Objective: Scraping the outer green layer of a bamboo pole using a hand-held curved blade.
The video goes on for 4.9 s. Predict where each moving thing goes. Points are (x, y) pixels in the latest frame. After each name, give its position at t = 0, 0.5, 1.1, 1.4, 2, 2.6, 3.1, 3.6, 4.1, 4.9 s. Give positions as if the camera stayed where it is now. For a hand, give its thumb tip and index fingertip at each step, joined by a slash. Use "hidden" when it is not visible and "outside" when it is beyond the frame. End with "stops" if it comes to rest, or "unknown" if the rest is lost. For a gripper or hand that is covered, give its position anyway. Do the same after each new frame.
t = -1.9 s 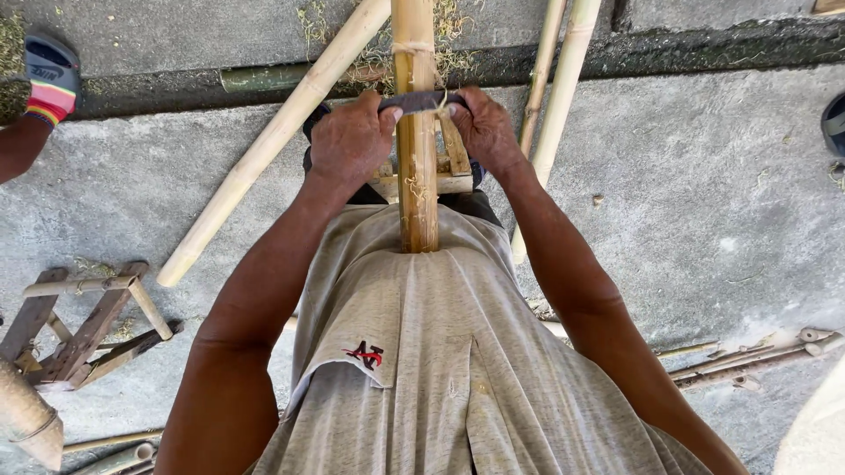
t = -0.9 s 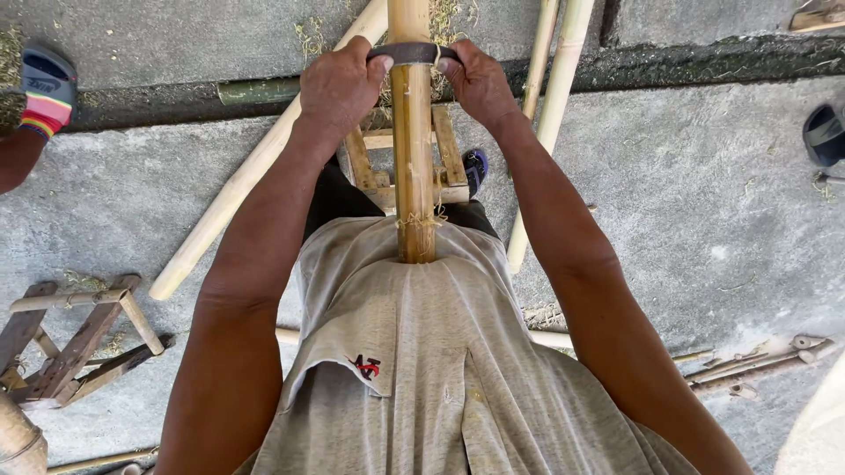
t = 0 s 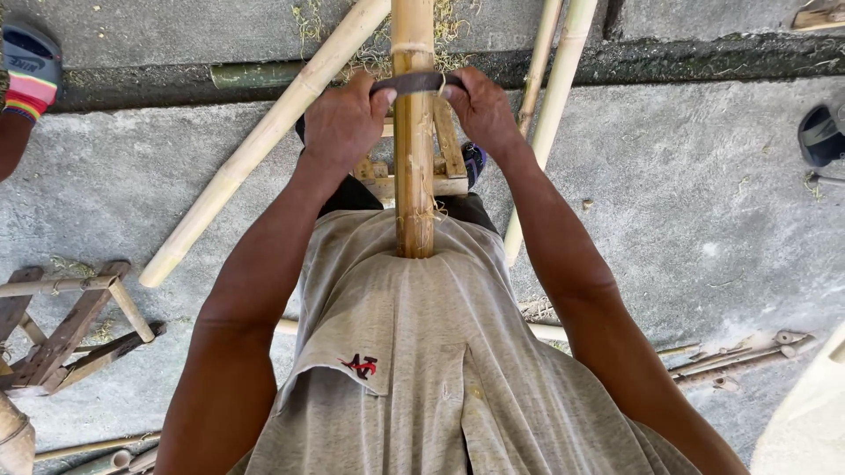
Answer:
dark curved blade: (412, 82) (417, 122) (415, 208) (412, 94) (412, 103) (412, 112) (320, 82) (360, 62) (348, 54) (397, 53)
left hand: (392, 94)/(372, 108) (399, 132)/(376, 144) (396, 218)/(379, 222) (391, 102)/(370, 116) (394, 116)/(374, 127) (393, 121)/(371, 127) (297, 114)/(302, 133) (334, 99)/(340, 119) (326, 91)/(329, 112) (380, 69)/(369, 82)
right hand: (443, 89)/(451, 90) (449, 127)/(455, 131) (453, 205)/(456, 204) (447, 104)/(452, 110) (448, 112)/(452, 113) (443, 117)/(456, 117) (392, 203)/(441, 148) (398, 204)/(434, 149) (435, 215)/(437, 206) (450, 42)/outside

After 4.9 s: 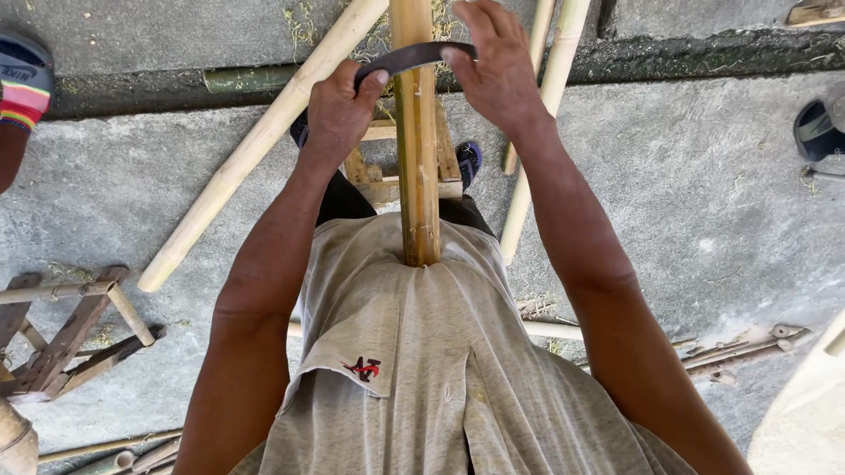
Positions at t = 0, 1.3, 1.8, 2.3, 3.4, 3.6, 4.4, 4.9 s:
dark curved blade: (400, 58) (400, 118) (405, 210) (405, 51) (404, 53) (406, 57) (406, 103) (408, 186)
left hand: (383, 73)/(371, 87) (391, 129)/(375, 136) (393, 219)/(374, 222) (393, 61)/(372, 67) (392, 67)/(380, 76) (393, 71)/(379, 84) (394, 115)/(381, 120) (398, 191)/(381, 194)
right hand: (452, 47)/(463, 5) (437, 113)/(456, 116) (439, 210)/(454, 208) (439, 51)/(454, 58) (437, 52)/(457, 57) (441, 59)/(460, 65) (440, 102)/(459, 101) (446, 183)/(460, 181)

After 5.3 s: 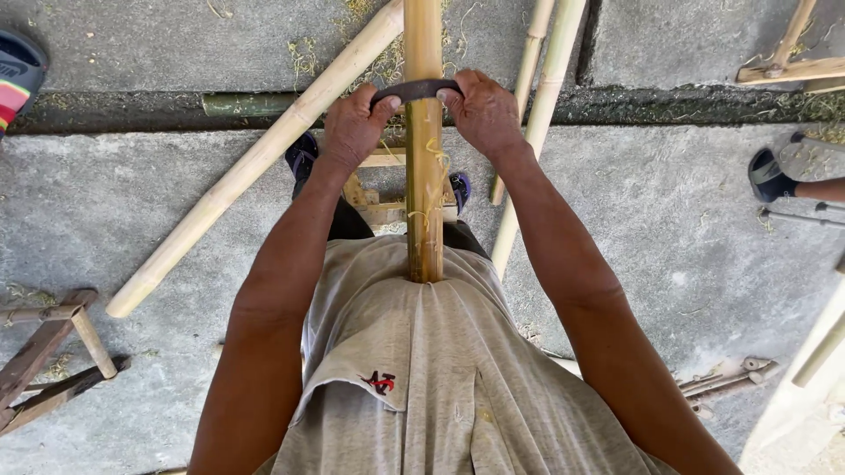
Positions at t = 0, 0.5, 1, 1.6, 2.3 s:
dark curved blade: (411, 90) (404, 207) (404, 96) (409, 152) (417, 210)
left hand: (398, 101)/(382, 109) (395, 211)/(380, 220) (391, 105)/(379, 117) (394, 164)/(377, 167) (403, 219)/(387, 228)
right hand: (441, 92)/(458, 91) (442, 205)/(459, 207) (432, 94)/(451, 90) (442, 152)/(458, 158) (452, 213)/(460, 212)

